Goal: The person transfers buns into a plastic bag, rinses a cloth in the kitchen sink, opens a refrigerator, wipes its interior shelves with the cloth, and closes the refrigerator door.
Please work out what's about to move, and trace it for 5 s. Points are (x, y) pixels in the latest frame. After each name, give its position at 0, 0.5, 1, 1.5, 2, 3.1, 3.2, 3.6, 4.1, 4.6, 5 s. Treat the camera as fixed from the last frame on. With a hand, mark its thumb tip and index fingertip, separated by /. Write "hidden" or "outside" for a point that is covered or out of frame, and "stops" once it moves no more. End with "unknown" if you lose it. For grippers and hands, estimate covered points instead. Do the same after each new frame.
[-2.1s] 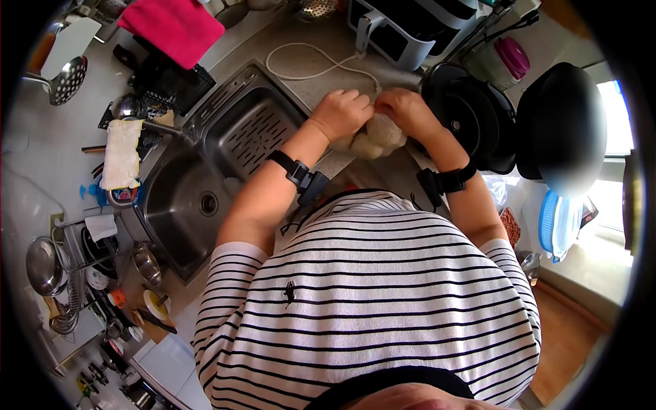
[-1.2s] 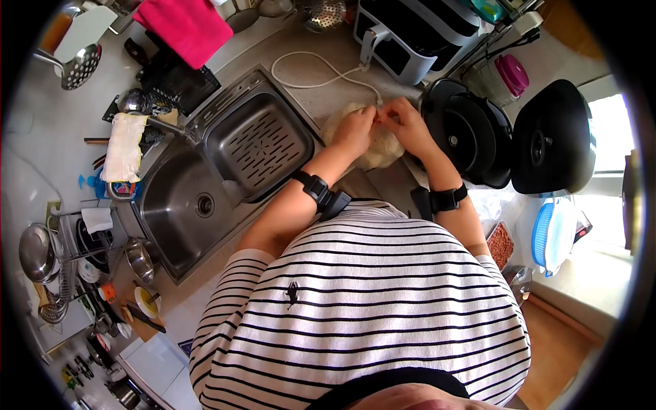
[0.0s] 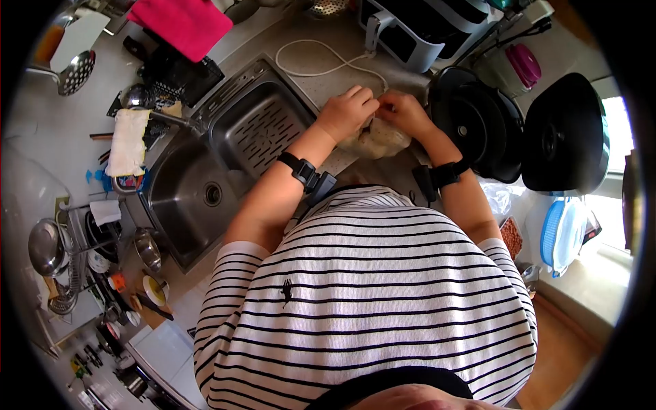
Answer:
clear plastic bag of buns: (377, 137) (364, 134) (361, 120) (365, 125) (315, 190) (193, 384) (189, 384) (161, 384) (129, 366) (123, 337) (122, 332)
left hand: (370, 112)/(370, 109) (358, 125)/(346, 116) (363, 137)/(362, 133) (370, 136)/(366, 137) (251, 268)/(247, 259) (235, 402)/(234, 399) (230, 402)/(229, 400) (181, 389)/(178, 386) (141, 358)/(141, 358) (131, 344)/(126, 340) (128, 342)/(123, 337)
right hand: (380, 114)/(379, 110) (372, 123)/(370, 115) (374, 124)/(372, 103) (371, 120)/(370, 110) (314, 189)/(311, 187) (187, 380)/(184, 379) (182, 380)/(180, 379) (152, 381)/(150, 379) (122, 363)/(122, 360) (120, 337)/(121, 335) (127, 337)/(128, 329)

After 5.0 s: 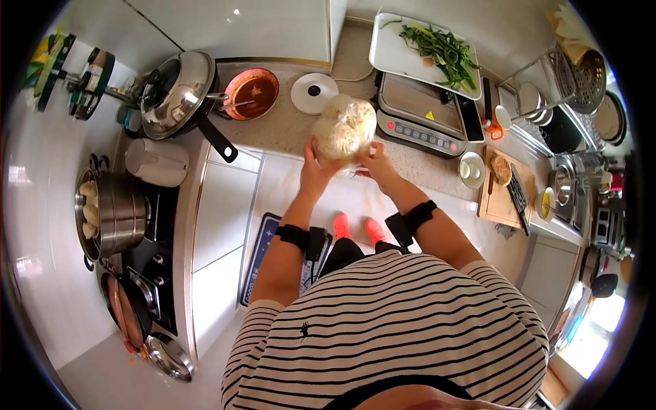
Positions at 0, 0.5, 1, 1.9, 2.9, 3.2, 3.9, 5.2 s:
white dishcloth with yellow edging: (602, 181) (602, 181) (602, 181) (602, 181) (584, 179) (575, 190) (568, 192) (568, 185)
left hand: (341, 163)/(312, 137) (326, 154)/(304, 137) (432, 203)/(414, 184) (584, 245)/(585, 242) (594, 188)/(590, 182) (582, 188)/(582, 185) (573, 193)/(569, 183) (578, 194)/(576, 193)
right hand: (356, 154)/(367, 146) (405, 177)/(403, 168) (520, 266)/(517, 259) (586, 265)/(585, 263) (585, 193)/(587, 185) (583, 193)/(583, 186) (576, 190)/(575, 184) (581, 196)/(584, 188)

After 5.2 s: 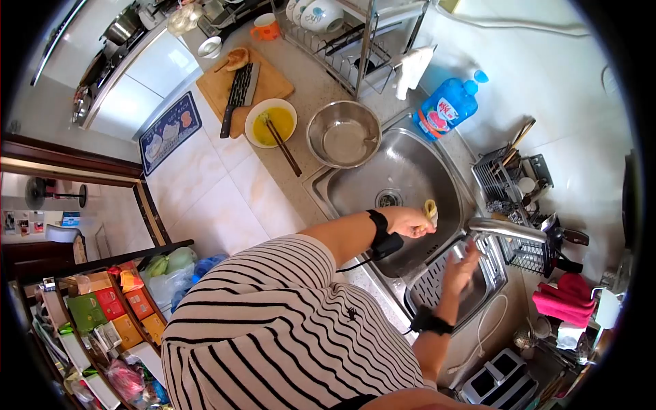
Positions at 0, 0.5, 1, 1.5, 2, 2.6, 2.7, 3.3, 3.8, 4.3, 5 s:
white dishcloth with yellow edging: (429, 213) (409, 234) (410, 233) (410, 232) (440, 247) (360, 260) (312, 255) (112, 189) (93, 145) (67, 171) (51, 214)
left hand: (434, 230)/(431, 227) (413, 246)/(411, 244) (415, 230)/(415, 226) (400, 239)/(412, 227) (417, 223)/(422, 215) (378, 262)/(385, 257) (337, 251)/(348, 246) (110, 174)/(120, 159) (95, 136)/(98, 129) (70, 161)/(74, 160) (42, 203)/(42, 203)
right hand: (452, 256)/(467, 243) (411, 231)/(423, 220) (402, 230)/(406, 229) (406, 242)/(411, 238) (458, 266)/(456, 264) (370, 262)/(371, 262) (310, 265)/(312, 262) (109, 182)/(110, 174) (90, 132)/(88, 142) (68, 162)/(72, 167) (50, 208)/(52, 214)

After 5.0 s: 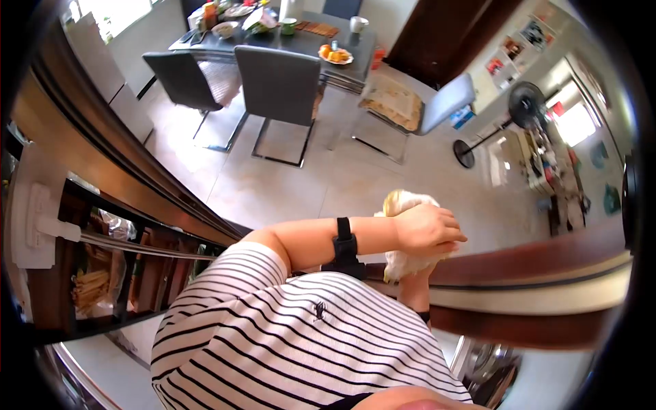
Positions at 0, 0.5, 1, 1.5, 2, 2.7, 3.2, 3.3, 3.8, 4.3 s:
white dishcloth with yellow edging: (406, 234) (340, 98) (219, 71) (126, 92) (100, 77) (137, 40) (145, 26) (145, 25) (166, 6) outside
left hand: (449, 257)/(457, 244) (307, 102)/(310, 93) (203, 72)/(215, 80) (119, 80)/(123, 86) (95, 59)/(98, 61) (130, 20)/(134, 22) (143, 16)/(148, 16) (143, 15)/(148, 15) outside outside
right hand: (431, 230)/(416, 215) (365, 71)/(339, 75) (216, 42)/(203, 54) (127, 69)/(126, 76) (104, 69)/(104, 71) (143, 35)/(142, 36) (173, 18)/(173, 18) (175, 15)/(175, 15) outside outside

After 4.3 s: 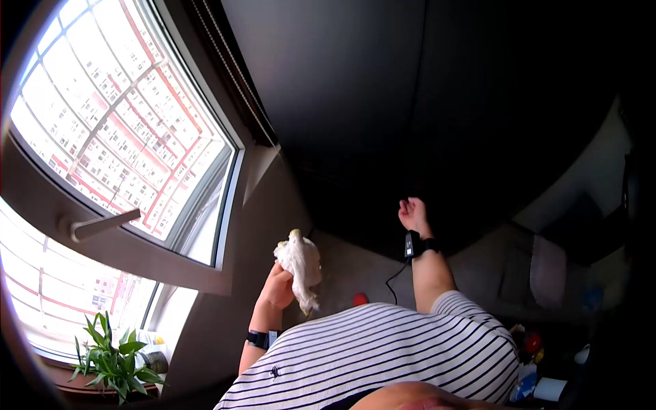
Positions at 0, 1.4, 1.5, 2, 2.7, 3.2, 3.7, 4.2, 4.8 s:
white dishcloth with yellow edging: (300, 266) (472, 108) (482, 86) (483, 63) stops
dark refrigerator door with sauce bottles: (502, 102) (595, 239) (595, 232) (587, 197) stops
dark refrigerator door with red box and corn: (333, 82) (333, 82) (333, 82) (333, 82) (315, 48) (306, 69) (197, 93) (211, 88) (211, 88)
left hand: (297, 269)/(301, 251) (474, 103)/(473, 90) (488, 80)/(487, 72) (469, 151)/(474, 149) (373, 205)/(374, 194) (327, 252)/(333, 234) (277, 268)/(270, 247) (385, 213)/(387, 206) (533, 85)/(521, 46)
right hand: (408, 200)/(407, 200) (447, 347)/(468, 333) (450, 346)/(474, 335) (459, 334)/(474, 331) (417, 303)/(420, 297) (405, 284)/(407, 279) (391, 276)/(392, 269) (443, 256)/(453, 236) (460, 254)/(474, 235)

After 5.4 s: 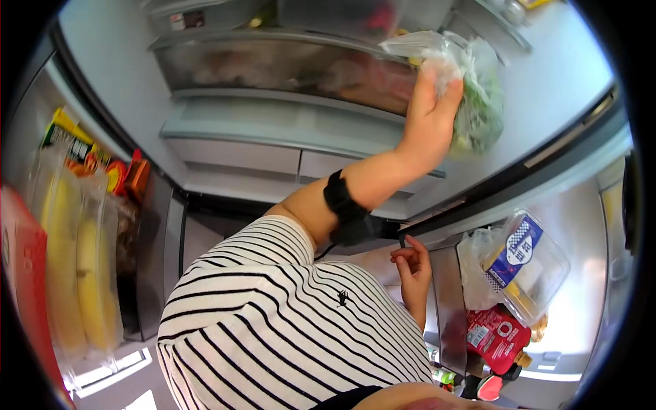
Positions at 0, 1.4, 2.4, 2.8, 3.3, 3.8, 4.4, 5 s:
white dishcloth with yellow edging: hidden (427, 49) (438, 38) (455, 59) (440, 50) (392, 14) (413, 44) (434, 42)
plastic bag of green onions: (466, 94) (239, 90) stops
left hand: (455, 83)/(452, 65) (452, 65)/(451, 54) (457, 50)/(442, 41) (481, 89)/(471, 75) (461, 67)/(454, 54) (431, 32)/(408, 26) (437, 57)/(415, 45) (453, 55)/(431, 44)
right hand: (397, 258)/(406, 239) (391, 284)/(392, 271) (395, 283)/(399, 274) (390, 283)/(394, 272) (388, 281)/(388, 270) (384, 292)/(388, 282) (383, 298)/(384, 287) (389, 289)/(389, 279)

